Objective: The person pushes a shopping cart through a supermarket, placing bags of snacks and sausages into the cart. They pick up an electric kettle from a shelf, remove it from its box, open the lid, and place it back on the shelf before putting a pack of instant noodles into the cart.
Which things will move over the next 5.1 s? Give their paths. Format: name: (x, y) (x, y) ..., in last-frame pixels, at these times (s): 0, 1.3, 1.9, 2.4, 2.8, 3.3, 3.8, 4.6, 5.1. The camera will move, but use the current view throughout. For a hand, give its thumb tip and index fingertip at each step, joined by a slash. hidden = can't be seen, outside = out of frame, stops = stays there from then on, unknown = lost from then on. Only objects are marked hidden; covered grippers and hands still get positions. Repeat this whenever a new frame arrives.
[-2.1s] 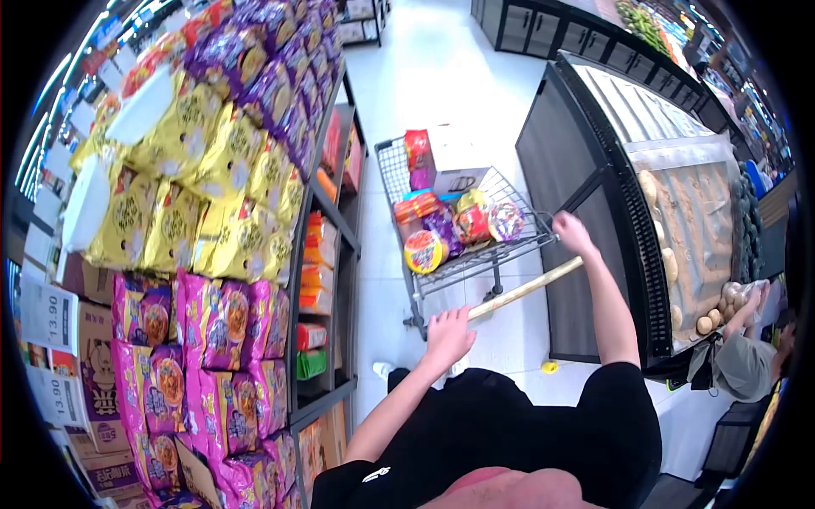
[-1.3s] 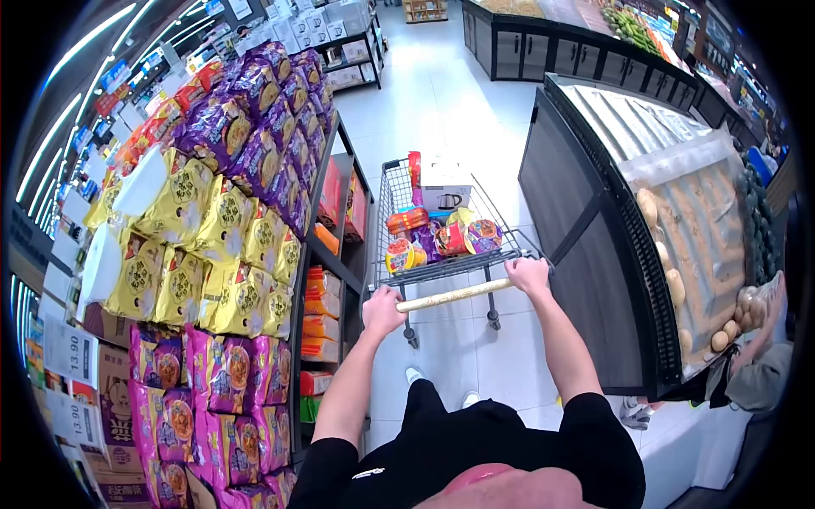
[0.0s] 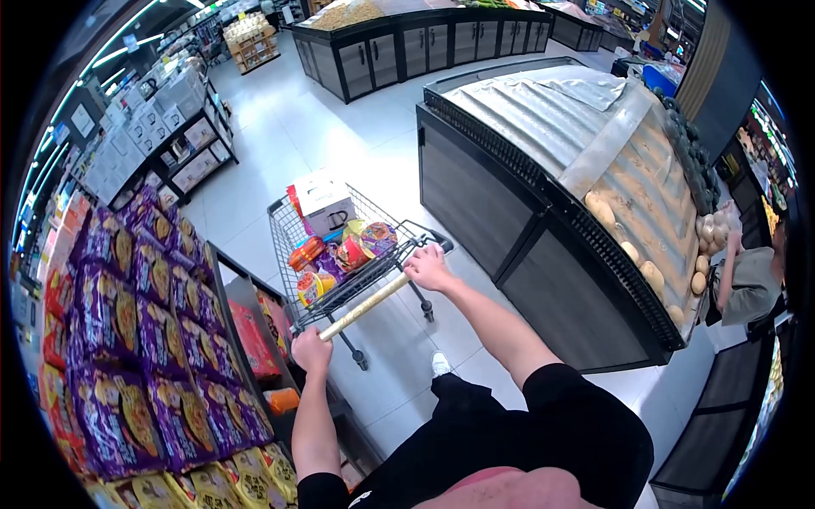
metal shopping cart: (346, 258) (294, 161) (281, 140) (263, 133) (241, 139) (213, 155) (194, 169) (172, 181) (161, 196)
left hand: (323, 336)/(320, 336) (288, 213)/(282, 215) (275, 186)/(268, 191) (271, 172)/(267, 176) (267, 161)/(264, 165) (244, 148)/(244, 153) (220, 156)/(220, 161) (195, 180)/(194, 183) (180, 196)/(179, 196)
right hand: (407, 269)/(406, 268) (349, 165)/(346, 159) (323, 143)/(324, 143) (307, 124)/(306, 126) (288, 117)/(287, 119) (253, 120)/(253, 122) (225, 134)/(225, 137) (194, 157)/(195, 160) (183, 169)/(183, 174)

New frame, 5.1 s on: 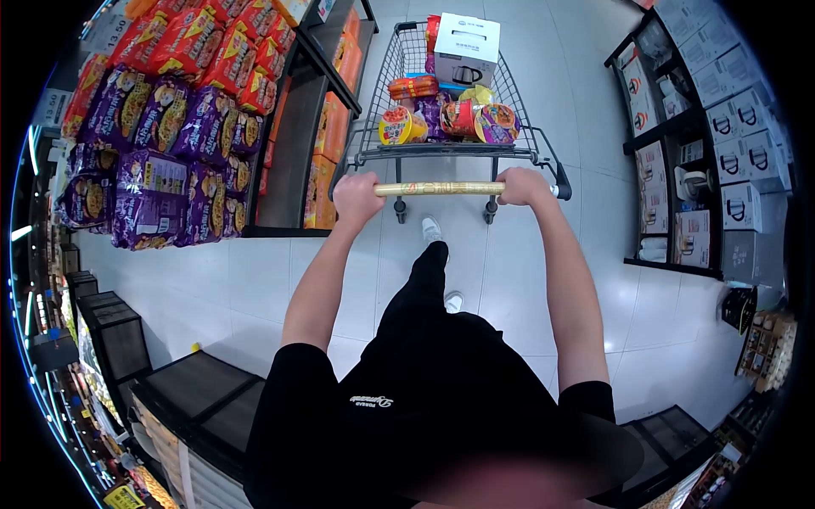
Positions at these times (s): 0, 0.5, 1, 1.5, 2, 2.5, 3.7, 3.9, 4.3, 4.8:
metal shopping cart: (448, 115) (426, 51) (435, 29) (467, 2) outside outside outside outside outside outside
left hand: (379, 188)/(375, 187) (377, 108)/(377, 106) (396, 86)/(390, 85) (415, 47)/(406, 47) (436, 28)/(428, 29) (439, 2)/(433, 5) outside outside outside outside
right hand: (506, 203)/(502, 191) (501, 112)/(500, 111) (503, 79)/(501, 80) (503, 38)/(503, 36) (514, 16)/(512, 15) outside outside outside outside outside

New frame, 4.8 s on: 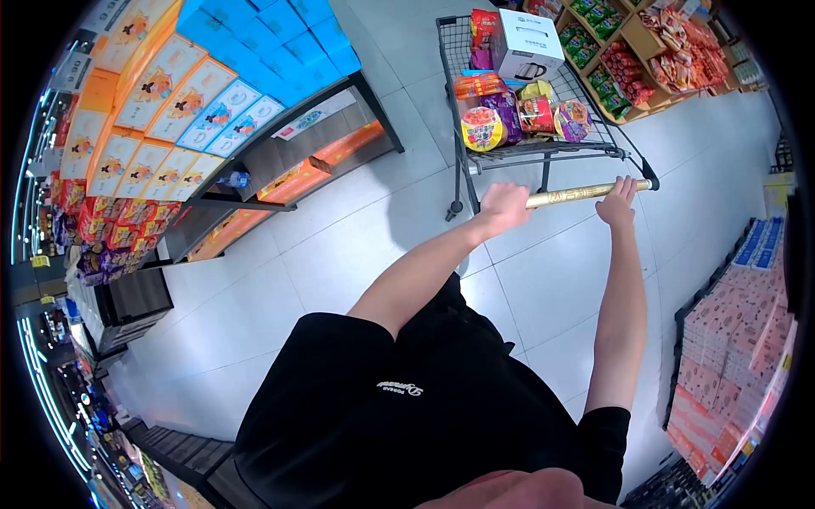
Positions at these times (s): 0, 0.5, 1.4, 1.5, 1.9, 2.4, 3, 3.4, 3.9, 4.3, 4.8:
metal shopping cart: (525, 111) (536, 63) (544, 19) (543, 18) (524, 14) (518, 30) (515, 66) (528, 62) (558, 53) (582, 62) (611, 61)
left hand: (527, 210)/(521, 206) (551, 145)/(542, 141) (557, 86)/(547, 86) (555, 84)/(545, 84) (545, 79)/(535, 79) (539, 110)/(530, 108) (522, 155)/(517, 153) (518, 149)/(517, 145) (539, 133)/(530, 128) (584, 121)/(572, 115) (634, 102)/(621, 85)
right hand: (604, 204)/(620, 177) (614, 138)/(623, 113) (607, 73)/(605, 57) (604, 71)/(602, 55) (597, 65)/(594, 48) (611, 88)/(606, 78) (635, 145)/(631, 143) (635, 143)/(625, 140) (633, 126)/(628, 97) (645, 258)/(643, 252) (638, 336)/(633, 339)

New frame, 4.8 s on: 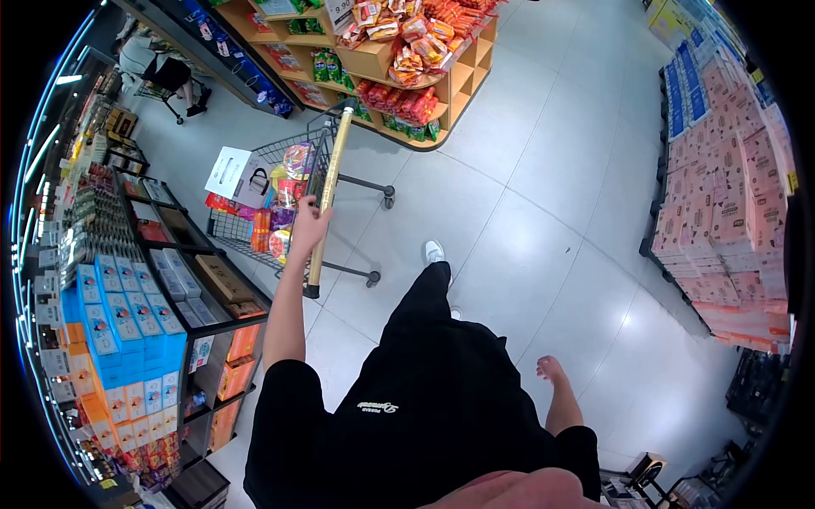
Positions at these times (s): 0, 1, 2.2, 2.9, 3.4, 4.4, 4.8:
metal shopping cart: (280, 201) (323, 188) (400, 166) (389, 167) (389, 172) (396, 172) (397, 171)
yellow instant noodle cup: (281, 244) (281, 244) (398, 195) (380, 205) (361, 142) (357, 153) (357, 153)
left hand: (330, 211)/(315, 200) (397, 116)/(387, 118) (401, 168)/(378, 184) (365, 209)/(366, 205) (339, 154)/(345, 151) (388, 214)/(381, 228) (380, 221)/(383, 224)
right hand: (538, 365)/(536, 367) (482, 116)/(478, 116) (486, 70)/(468, 65) (478, 73)/(461, 69) (476, 77)/(461, 73) stops

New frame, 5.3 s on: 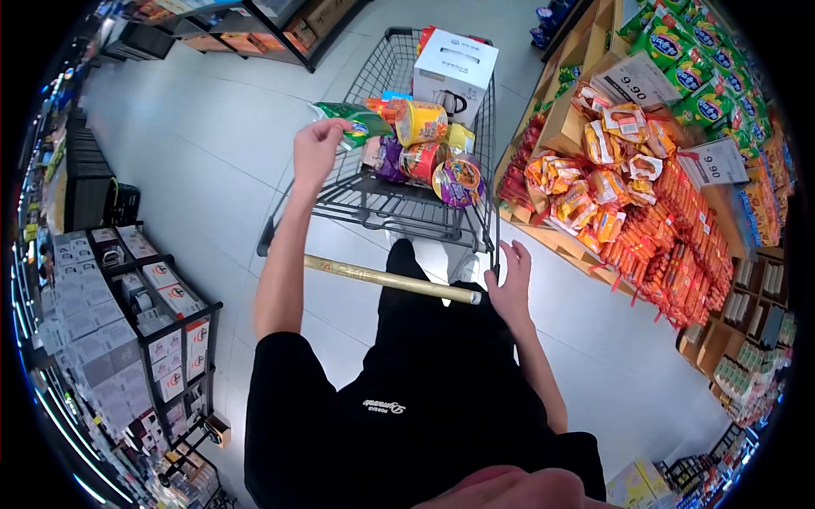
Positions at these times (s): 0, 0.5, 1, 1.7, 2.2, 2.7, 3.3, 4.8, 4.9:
metal shopping cart: (410, 159) (400, 140) (400, 140) (400, 140) (400, 140) (400, 140) (400, 140) (415, 203) (416, 209)
green bag of corn sausages: (355, 122) (511, 296) (441, 332) (374, 358) (611, 307) (740, 240) (742, 151) hidden hidden
left hand: (339, 127)/(348, 127) (512, 328)/(524, 321) (424, 364)/(414, 309) (377, 375)/(382, 346) (609, 326)/(611, 297) (653, 265)/(657, 238) (409, 272)/(403, 267) (407, 334)/(401, 329) (366, 326)/(357, 320)
right hand: (490, 273)/(506, 244) (519, 294)/(534, 275) (463, 366)/(460, 330) (412, 405)/(399, 362) (613, 339)/(621, 300) (735, 250)/(742, 241) (740, 167)/(743, 163) (510, 296)/(509, 294) (511, 299)/(511, 298)

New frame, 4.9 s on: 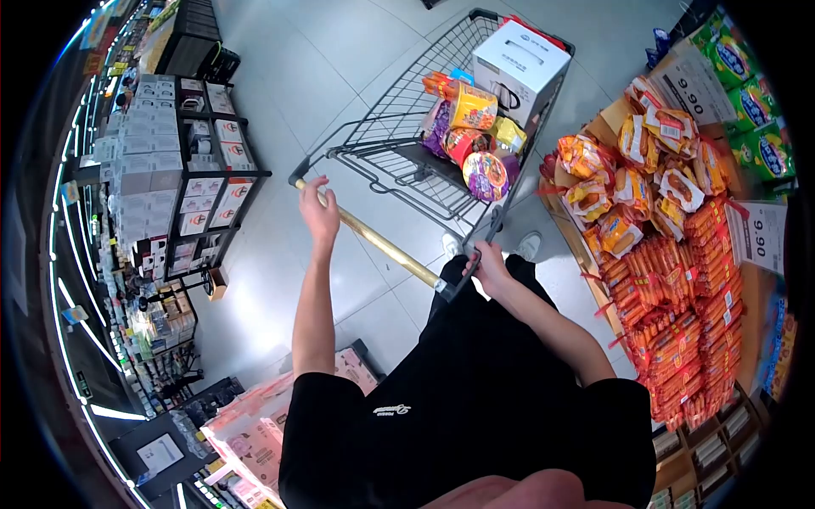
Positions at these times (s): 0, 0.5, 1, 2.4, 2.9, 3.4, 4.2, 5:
metal shopping cart: (450, 143) (461, 132) (449, 138) (407, 235) (402, 235) (398, 234) (376, 255) (389, 365)
orange bundle of sausages: (441, 87) (441, 87) (441, 87) (441, 87) (441, 87) (391, 213) (357, 219) (554, 344)
left hand: (330, 191)/(326, 181) (318, 156)/(320, 172) (322, 182)/(329, 195) (348, 299)/(350, 299) (380, 233)/(385, 232) (365, 216)/(369, 218) (312, 266)/(295, 262) (498, 443)/(507, 411)
right hand: (474, 242)/(479, 245) (490, 240)/(487, 249) (507, 238)/(504, 244) (498, 258)/(506, 237) (498, 252)/(499, 237) (492, 238)/(492, 227) (467, 242)/(469, 224) (549, 392)/(526, 362)

